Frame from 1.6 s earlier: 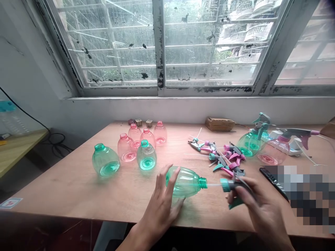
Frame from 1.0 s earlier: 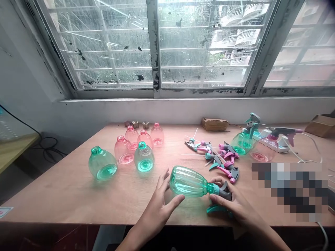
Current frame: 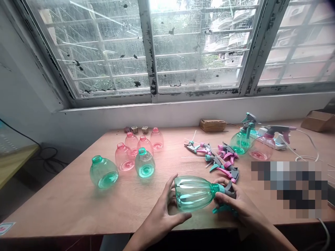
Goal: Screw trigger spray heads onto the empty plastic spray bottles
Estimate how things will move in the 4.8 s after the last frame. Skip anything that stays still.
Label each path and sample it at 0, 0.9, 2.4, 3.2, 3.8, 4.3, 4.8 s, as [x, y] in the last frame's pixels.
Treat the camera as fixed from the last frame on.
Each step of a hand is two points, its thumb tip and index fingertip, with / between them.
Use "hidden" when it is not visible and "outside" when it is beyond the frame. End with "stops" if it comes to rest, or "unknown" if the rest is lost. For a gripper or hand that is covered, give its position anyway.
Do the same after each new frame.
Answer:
left hand: [190, 216]/[178, 175] [190, 215]/[178, 178] [190, 215]/[174, 173] [189, 216]/[174, 173] [193, 215]/[178, 176] [196, 221]/[177, 174] [192, 220]/[174, 174]

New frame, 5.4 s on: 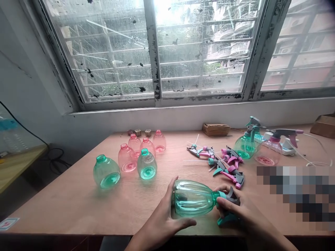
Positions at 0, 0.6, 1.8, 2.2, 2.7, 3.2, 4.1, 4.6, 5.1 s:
left hand: [195, 224]/[176, 175] [194, 220]/[179, 177] [194, 224]/[177, 174] [191, 220]/[177, 177] [193, 222]/[176, 177] [193, 223]/[175, 176] [194, 213]/[182, 177] [191, 219]/[174, 173] [190, 216]/[175, 173]
right hand: [217, 198]/[215, 195] [218, 197]/[216, 195] [218, 195]/[217, 193] [220, 191]/[218, 192] [219, 198]/[217, 196] [217, 204]/[216, 199] stops

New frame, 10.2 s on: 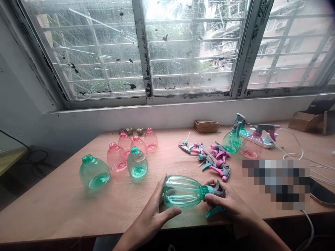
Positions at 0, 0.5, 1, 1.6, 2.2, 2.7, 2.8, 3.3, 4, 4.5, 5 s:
left hand: [180, 207]/[168, 173] [178, 207]/[165, 174] [179, 208]/[165, 173] [177, 202]/[167, 173] [178, 204]/[167, 174] [177, 206]/[166, 171] [177, 206]/[165, 171] [178, 207]/[166, 172] [176, 201]/[166, 172] stops

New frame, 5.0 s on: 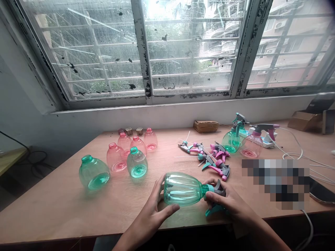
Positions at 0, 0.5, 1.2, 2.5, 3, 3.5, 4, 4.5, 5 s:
left hand: [177, 202]/[168, 173] [177, 202]/[166, 172] [179, 209]/[165, 171] [177, 205]/[165, 173] [178, 206]/[165, 172] [178, 206]/[166, 171] [179, 207]/[166, 171] [176, 202]/[167, 172] [177, 201]/[170, 175]

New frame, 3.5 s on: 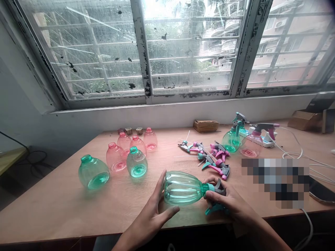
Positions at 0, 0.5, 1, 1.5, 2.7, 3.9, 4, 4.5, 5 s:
green translucent plastic bottle: [185, 188] [185, 188] [184, 186] [185, 187] [185, 191] [184, 194] [184, 195] [184, 197] [183, 201]
left hand: [178, 206]/[165, 171] [179, 206]/[166, 170] [176, 202]/[166, 171] [177, 201]/[170, 174] [178, 210]/[166, 173] [179, 211]/[166, 172] [179, 209]/[167, 172] [181, 218]/[170, 174] [182, 219]/[169, 174]
right hand: [207, 191]/[205, 186] [206, 192]/[204, 186] [206, 192]/[205, 186] [206, 191]/[205, 186] [205, 193]/[204, 187] [205, 197]/[204, 187] [205, 199]/[203, 187] [205, 196]/[205, 191] [206, 202]/[203, 192]

